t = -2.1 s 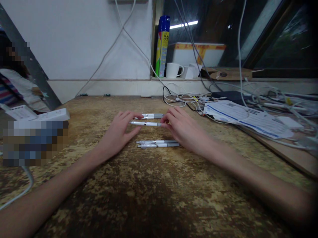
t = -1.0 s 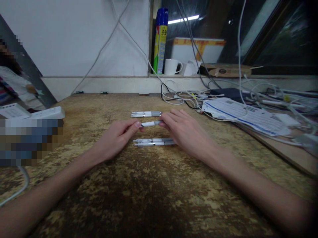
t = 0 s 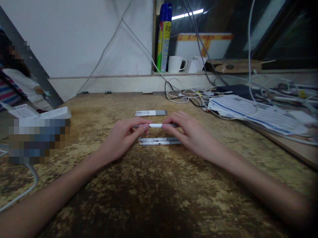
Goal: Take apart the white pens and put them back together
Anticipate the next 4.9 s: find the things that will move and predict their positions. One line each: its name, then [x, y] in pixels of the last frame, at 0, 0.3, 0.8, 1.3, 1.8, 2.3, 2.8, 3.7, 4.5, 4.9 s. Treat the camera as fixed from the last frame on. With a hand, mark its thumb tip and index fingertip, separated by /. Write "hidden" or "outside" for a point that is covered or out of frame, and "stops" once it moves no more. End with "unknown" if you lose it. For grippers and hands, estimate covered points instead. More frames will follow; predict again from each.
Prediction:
white pen: [153, 126] [152, 126] [151, 125] [143, 119] [144, 119] [132, 116] [135, 117] stops
gray pen grip section: hidden hidden hidden [180, 110] [173, 119] [182, 118] [176, 120] [181, 116] [187, 121] [186, 117]
thin pen ink refill: hidden hidden hidden [161, 115] [161, 117] [169, 110] [159, 115] [157, 117] [168, 115] [164, 108]
left hand: [150, 127]/[154, 128] [150, 126]/[151, 133] [147, 123]/[146, 140] [146, 122]/[149, 118] [147, 123]/[150, 118] [137, 118]/[139, 114] [139, 120]/[140, 116] stops
right hand: [163, 127]/[164, 131] [163, 127]/[164, 131] [165, 125]/[164, 123] [173, 112]/[172, 111] [171, 112]/[169, 122] [182, 103]/[185, 118] [173, 114]/[174, 121] [171, 118]/[171, 117] [181, 106]/[190, 121] [181, 107]/[181, 115]

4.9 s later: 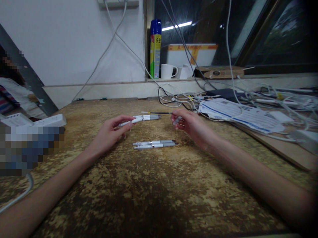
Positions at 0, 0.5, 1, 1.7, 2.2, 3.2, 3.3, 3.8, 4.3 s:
white pen: [131, 122] [131, 122] [133, 125] [135, 126] [136, 126] [145, 129] [145, 128] [146, 129] [147, 131]
gray pen grip section: [177, 121] [177, 120] [172, 124] [167, 126] [168, 119] hidden hidden hidden hidden
thin pen ink refill: [157, 113] [157, 116] [155, 120] [152, 124] [152, 123] hidden hidden hidden hidden
left hand: [135, 124]/[136, 121] [135, 125]/[137, 121] [138, 127]/[140, 124] [140, 128]/[141, 126] [140, 128]/[142, 125] [144, 132]/[148, 130] [144, 132]/[146, 129] [144, 132]/[147, 130] [146, 134]/[148, 132]
right hand: [172, 112]/[173, 119] [171, 114]/[173, 118] [166, 118]/[168, 121] [168, 120]/[163, 122] [165, 121]/[163, 119] [159, 128]/[157, 125] [158, 127]/[156, 125] [159, 125]/[157, 123] [162, 123]/[158, 126]

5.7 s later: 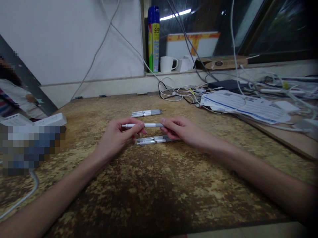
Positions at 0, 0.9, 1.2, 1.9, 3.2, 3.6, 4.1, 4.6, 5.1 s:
white pen: [146, 125] [138, 130] [146, 132] [183, 114] [187, 112] [188, 111] [188, 112] [188, 111] [190, 112]
left hand: [146, 125]/[145, 130] [142, 115]/[147, 123] [159, 120]/[154, 134] [137, 126]/[140, 126] [136, 130]/[137, 132] stops
right hand: [159, 119]/[168, 136] [154, 128]/[148, 131] [153, 118]/[148, 119] [201, 83]/[202, 103] [206, 81]/[200, 95] [204, 83]/[202, 93] [204, 83]/[201, 93] [207, 81]/[206, 92] [210, 78]/[208, 93]

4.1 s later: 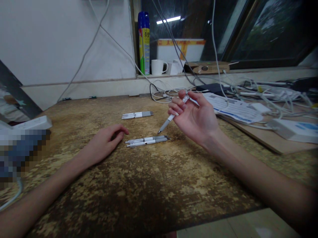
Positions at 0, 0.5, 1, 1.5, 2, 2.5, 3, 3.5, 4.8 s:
white pen: [173, 115] [174, 114] [175, 115] [144, 132] [141, 130] [143, 137] [146, 137] stops
white pen: [138, 116] [138, 116] [138, 116] [138, 116] [138, 116] [138, 116] [138, 116] [137, 116] [148, 125]
left hand: [126, 133]/[128, 135] [126, 134]/[128, 135] [126, 133]/[128, 135] [140, 140]/[142, 127] [130, 133]/[129, 133] [132, 138]/[132, 138] [132, 137]/[133, 138] [134, 119]/[136, 119] [148, 127]/[147, 124]
right hand: [188, 88]/[185, 97] [190, 86]/[189, 96] [192, 84]/[191, 97] [146, 135]/[145, 131] [157, 125]/[159, 129] [158, 134]/[157, 135] [161, 124]/[157, 127] [163, 123]/[158, 122] [155, 123]/[156, 132]

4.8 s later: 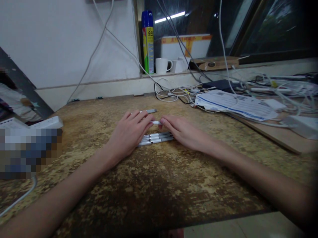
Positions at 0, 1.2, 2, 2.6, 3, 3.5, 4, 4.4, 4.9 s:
white pen: [153, 123] [151, 127] [150, 126] [151, 126] [143, 124] [137, 119] [139, 122] [128, 117] [128, 120]
gray pen grip section: hidden hidden hidden hidden [170, 115] [176, 106] [165, 122] [174, 111] [177, 106]
thin pen ink refill: hidden hidden hidden hidden [156, 120] [153, 117] [155, 120] [155, 112] [155, 109]
left hand: [154, 126]/[152, 123] [148, 127]/[147, 133] [147, 127]/[147, 130] [149, 127]/[151, 130] [146, 124]/[144, 135] [143, 121]/[147, 116] [145, 124]/[151, 118] [136, 119]/[140, 114] [136, 121]/[139, 117]
right hand: [160, 121]/[161, 130] [156, 127]/[158, 130] [155, 128]/[153, 125] [155, 128]/[154, 124] [161, 121]/[161, 118] [170, 108]/[169, 106] [160, 117]/[162, 126] [164, 110]/[167, 114] [167, 107]/[171, 108]

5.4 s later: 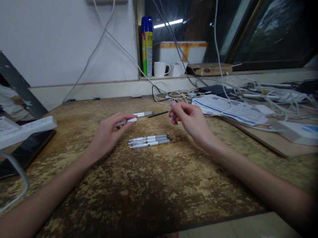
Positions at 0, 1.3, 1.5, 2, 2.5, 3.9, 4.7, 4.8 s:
white pen: [126, 122] [134, 127] [134, 127] [130, 124] [132, 125] [141, 127] stops
gray pen grip section: [174, 117] [167, 117] [167, 118] [168, 113] [166, 115] hidden hidden hidden
thin pen ink refill: [156, 115] [151, 121] [152, 122] [149, 118] [150, 120] hidden hidden hidden
left hand: [134, 123]/[137, 119] [142, 127]/[144, 122] [143, 129]/[145, 123] [138, 124]/[140, 121] [141, 127]/[143, 122] [144, 130]/[145, 126] stops
right hand: [170, 102]/[173, 117] [157, 117]/[159, 120] [157, 118]/[159, 122] [168, 111]/[166, 112] [164, 114]/[162, 114] [154, 123]/[151, 123] [153, 123]/[160, 139] [155, 121]/[162, 140]

